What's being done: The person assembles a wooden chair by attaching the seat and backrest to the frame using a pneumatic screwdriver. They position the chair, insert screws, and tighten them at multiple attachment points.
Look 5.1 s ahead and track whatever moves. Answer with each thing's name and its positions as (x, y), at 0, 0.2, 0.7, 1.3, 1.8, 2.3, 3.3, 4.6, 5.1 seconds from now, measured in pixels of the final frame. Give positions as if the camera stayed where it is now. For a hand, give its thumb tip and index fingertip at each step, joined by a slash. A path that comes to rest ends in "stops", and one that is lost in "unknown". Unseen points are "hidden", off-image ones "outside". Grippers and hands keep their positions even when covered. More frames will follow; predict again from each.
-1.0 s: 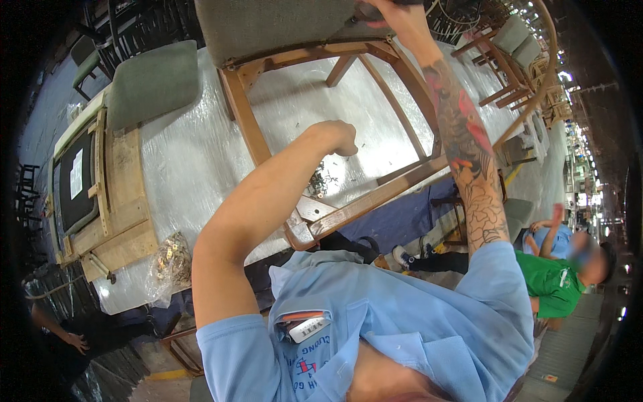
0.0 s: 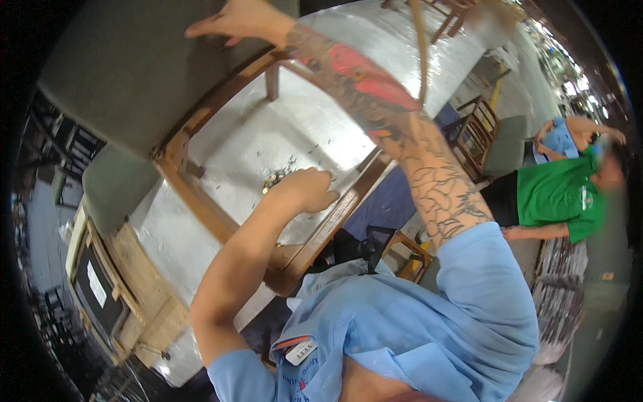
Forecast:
pneumatic screwdriver with air hose: outside outside (444, 103) (464, 227) (461, 213) (437, 221) (417, 236) stops
left hand: (335, 194)/(320, 187) (322, 190)/(308, 182) (306, 170)/(296, 169) (389, 156)/(367, 122) (377, 155)/(366, 126) (368, 157)/(366, 144) (370, 157)/(366, 146) (372, 159)/(372, 141) (370, 159)/(371, 142)
right hand: (197, 28)/(216, 13) (193, 38)/(212, 26) (420, 97)/(426, 61) (456, 209)/(462, 208) (453, 208)/(449, 217) (430, 228)/(427, 234) (411, 246)/(406, 256) (410, 241)/(413, 253) (411, 245)/(411, 251)

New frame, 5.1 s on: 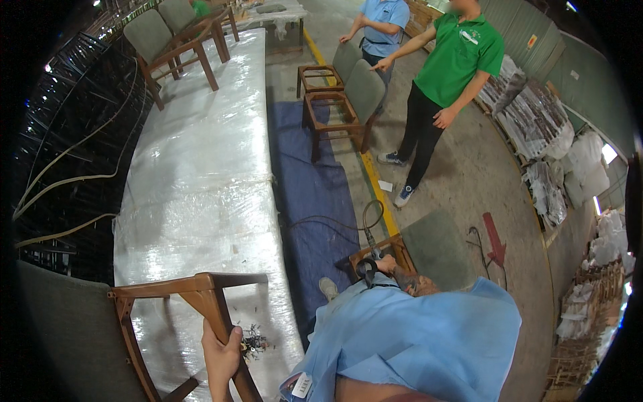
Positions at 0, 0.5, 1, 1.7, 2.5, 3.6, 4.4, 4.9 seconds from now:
pneumatic screwdriver with air hose: (375, 250) (373, 250) (371, 251) (371, 253) (371, 256) (380, 318) (387, 327) (391, 327)
left hand: (237, 331)/(225, 315) (237, 333)/(224, 318) (237, 330)/(224, 316) (237, 331)/(225, 316) (237, 330)/(223, 314) (215, 308)/(206, 296) (216, 301)/(207, 288) (212, 288)/(202, 278)
right hand: (374, 265)/(381, 265) (369, 260)/(380, 264) (368, 261)/(378, 268) (368, 266)/(376, 264) (368, 269)/(378, 267) (373, 323)/(374, 322) (384, 334)/(390, 333) (389, 337)/(392, 335)

